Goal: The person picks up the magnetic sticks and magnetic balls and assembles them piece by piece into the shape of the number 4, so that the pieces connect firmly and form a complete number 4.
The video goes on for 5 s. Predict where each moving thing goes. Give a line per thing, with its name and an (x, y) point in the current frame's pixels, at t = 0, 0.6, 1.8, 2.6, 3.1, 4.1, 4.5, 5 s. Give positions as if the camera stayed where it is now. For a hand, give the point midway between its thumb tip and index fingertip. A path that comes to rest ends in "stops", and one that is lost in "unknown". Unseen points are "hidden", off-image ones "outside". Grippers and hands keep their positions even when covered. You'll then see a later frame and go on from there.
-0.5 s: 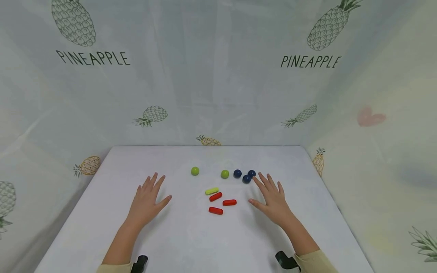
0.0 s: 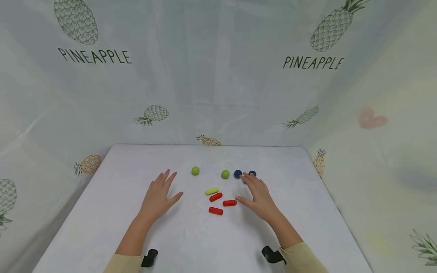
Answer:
yellow-green magnetic stick: (212, 191) (212, 191) (212, 191) (212, 191) (211, 191) (204, 185) (201, 184) (199, 183)
left hand: (177, 186) (188, 186) (199, 195) (198, 198) (198, 196) (191, 178) (190, 173) (192, 170)
right hand: (240, 190) (225, 188) (212, 191) (208, 195) (208, 194) (202, 184) (200, 181) (199, 180)

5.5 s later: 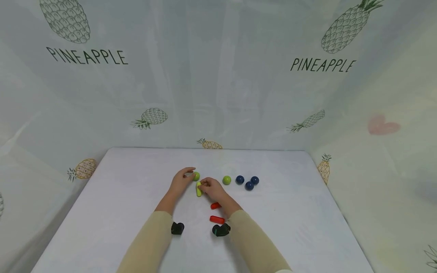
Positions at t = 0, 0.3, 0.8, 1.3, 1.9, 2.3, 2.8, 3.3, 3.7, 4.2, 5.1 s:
right hand: (199, 188) (199, 188) (199, 187) (200, 186) (200, 187) (201, 187) (211, 182) (222, 180) (226, 181) stops

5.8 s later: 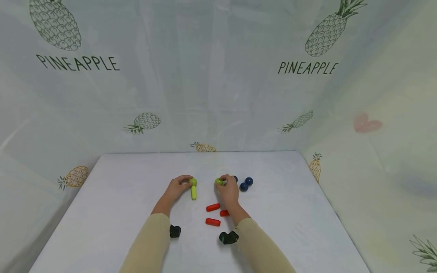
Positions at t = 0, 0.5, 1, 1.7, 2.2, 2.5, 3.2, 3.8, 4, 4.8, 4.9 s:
green magnetic ball: (219, 182) (213, 186) (209, 190) (202, 195) (197, 199) (197, 200) (196, 202) stops
right hand: (218, 184) (213, 187) (207, 190) (200, 197) (196, 201) (196, 203) (194, 206) stops

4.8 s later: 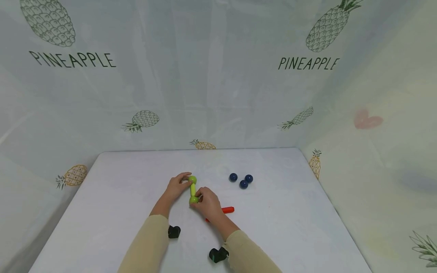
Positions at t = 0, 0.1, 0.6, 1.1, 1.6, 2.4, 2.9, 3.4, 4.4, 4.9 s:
left hand: (191, 179) (191, 179) (187, 180) (187, 185) (191, 194) (195, 202) stops
right hand: (192, 204) (192, 204) (194, 203) (201, 203) (206, 204) (207, 209) (208, 211) (209, 209) (206, 204) (203, 203)

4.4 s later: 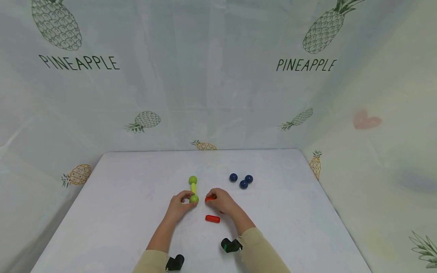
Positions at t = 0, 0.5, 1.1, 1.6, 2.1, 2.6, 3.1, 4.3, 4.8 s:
right hand: (206, 203) (203, 202) (201, 202) (200, 202) (200, 202) (200, 202) (202, 199) (223, 193) (234, 190)

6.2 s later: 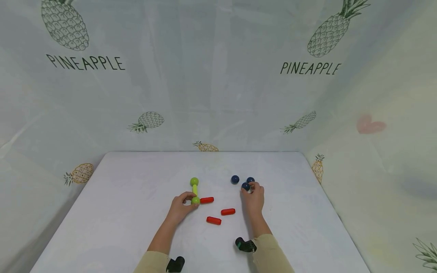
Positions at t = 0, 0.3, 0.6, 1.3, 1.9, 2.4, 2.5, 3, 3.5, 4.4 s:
dark blue magnetic ball: (246, 186) (245, 186) (244, 186) (243, 188) (237, 191) (231, 193) (230, 193) (225, 196) (221, 197) (218, 199)
right hand: (248, 189) (247, 189) (247, 189) (245, 190) (238, 193) (232, 194) (230, 195) (225, 198) (221, 199) (218, 202)

